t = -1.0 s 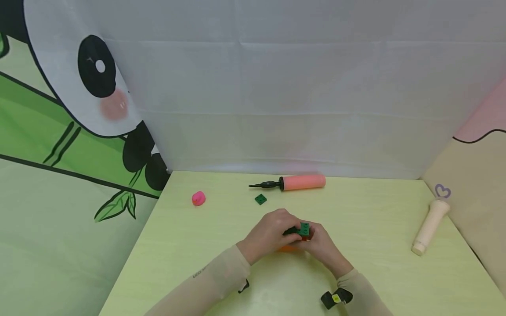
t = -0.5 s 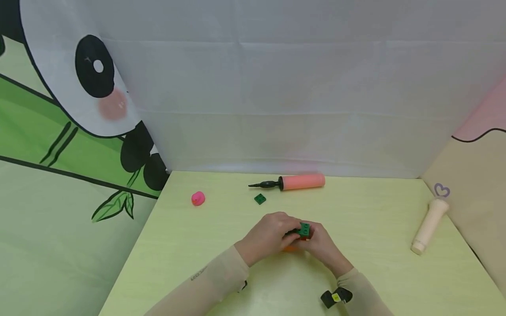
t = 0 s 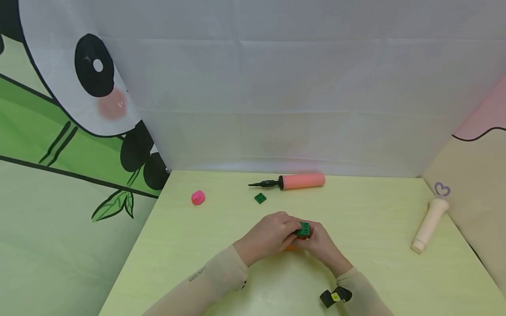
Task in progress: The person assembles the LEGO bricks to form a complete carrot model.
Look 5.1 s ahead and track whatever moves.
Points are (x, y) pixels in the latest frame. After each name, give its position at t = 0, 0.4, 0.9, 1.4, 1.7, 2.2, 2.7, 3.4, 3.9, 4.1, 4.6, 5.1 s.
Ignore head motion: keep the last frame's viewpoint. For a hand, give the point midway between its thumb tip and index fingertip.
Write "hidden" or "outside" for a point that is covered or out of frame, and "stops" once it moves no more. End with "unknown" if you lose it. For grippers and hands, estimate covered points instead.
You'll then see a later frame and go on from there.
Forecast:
small green square LEGO brick: (260, 198) (260, 198) (260, 198) (260, 198) (260, 198) (258, 200) (260, 201) (256, 205) (257, 211) (257, 216) (261, 228) (262, 228)
left hand: (291, 233) (290, 233) (290, 233) (289, 232) (279, 216) (251, 201) (254, 200) (253, 205) (255, 210) (256, 217) (260, 229) (262, 224)

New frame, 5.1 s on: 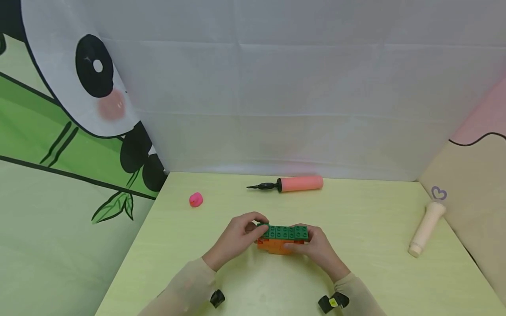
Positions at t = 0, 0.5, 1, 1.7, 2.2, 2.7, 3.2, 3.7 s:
orange and green LEGO carrot model: (282, 241) (282, 241) (282, 241) (282, 241) (282, 240) (282, 240) (283, 238) (285, 230)
small green square LEGO brick: (263, 229) (263, 229) (263, 229) (263, 230) (263, 230) (263, 230) (266, 224) (268, 206)
left hand: (262, 225) (263, 225) (263, 226) (251, 219) (251, 236) (256, 239) (256, 236) (260, 226)
right hand: (278, 238) (278, 238) (277, 238) (277, 237) (284, 240) (291, 242) (294, 240) (296, 230)

